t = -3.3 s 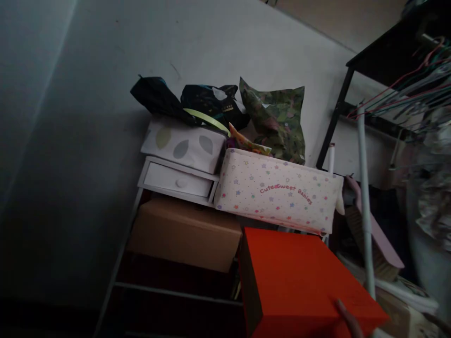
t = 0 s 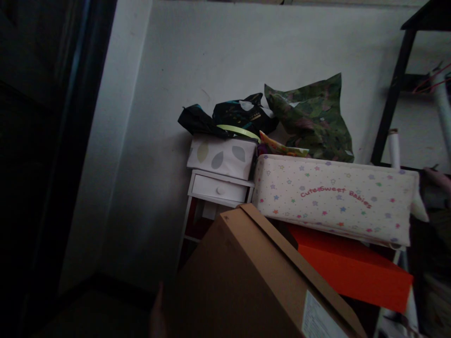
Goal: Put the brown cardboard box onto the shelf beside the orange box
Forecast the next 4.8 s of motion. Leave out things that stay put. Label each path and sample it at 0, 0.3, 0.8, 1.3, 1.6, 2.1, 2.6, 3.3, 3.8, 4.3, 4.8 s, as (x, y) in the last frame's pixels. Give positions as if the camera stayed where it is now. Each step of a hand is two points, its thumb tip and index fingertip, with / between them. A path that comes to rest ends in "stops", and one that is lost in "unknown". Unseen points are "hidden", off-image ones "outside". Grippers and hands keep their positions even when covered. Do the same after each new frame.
brown cardboard box: (257, 286) (242, 289) (247, 291) (248, 253) (245, 240) (243, 238) (233, 235) (229, 233) stops
glittery gold high-heeled shoe: hidden hidden hidden (301, 294) (301, 294) (301, 294) (301, 294) (307, 298) (337, 305) (339, 308) (342, 310)
left hand: (171, 273)/(185, 272) (159, 276)/(179, 276) (160, 274)/(178, 267) (174, 281)/(186, 270) (179, 278)/(195, 267) (185, 280)/(200, 264) (188, 271)/(204, 256) (208, 281)/(222, 273) (227, 288)/(235, 283) (240, 298)/(247, 291) (248, 306)/(254, 300)

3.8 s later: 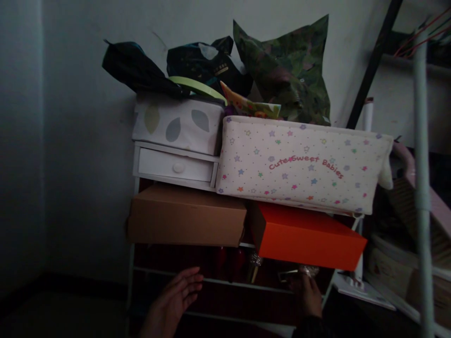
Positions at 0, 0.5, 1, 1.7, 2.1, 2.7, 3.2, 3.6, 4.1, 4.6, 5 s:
glittery gold high-heeled shoe: (254, 266) (254, 266) (256, 265) (262, 271) (260, 277) (266, 276) stops
red high-heeled shoe: (221, 260) (221, 260) (221, 260) (221, 260) (221, 260) (221, 260) (213, 257) (217, 259) (215, 258) (202, 257) (178, 259)
left hand: (185, 278)/(196, 270) (200, 285)/(209, 276) (208, 292)/(216, 284) (211, 293)/(218, 285) (211, 292)/(214, 282) (222, 271)/(222, 250) (211, 259)/(205, 243) (219, 262)/(212, 245) (217, 258)/(213, 245) (210, 255)/(198, 246) (185, 257)/(177, 254)

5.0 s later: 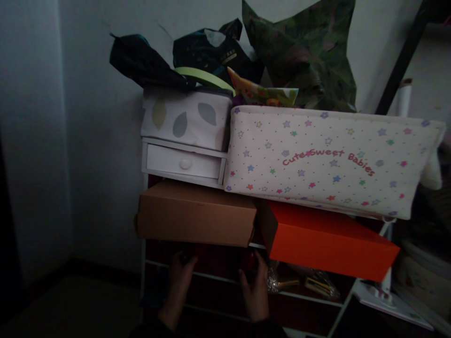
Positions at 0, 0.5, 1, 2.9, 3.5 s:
red high-heeled shoe: (187, 255) (187, 256) (187, 256) (204, 258) (204, 258)
red high-heeled shoe: (249, 262) (247, 264) (237, 264) (240, 269) (240, 269)
left hand: (193, 254)/(186, 250) (190, 255)/(183, 248) (191, 255)/(185, 249) (192, 260)/(192, 258) (194, 262)/(194, 259)
right hand: (244, 269)/(256, 253) (248, 273)/(250, 251) (248, 290)/(231, 267) unknown

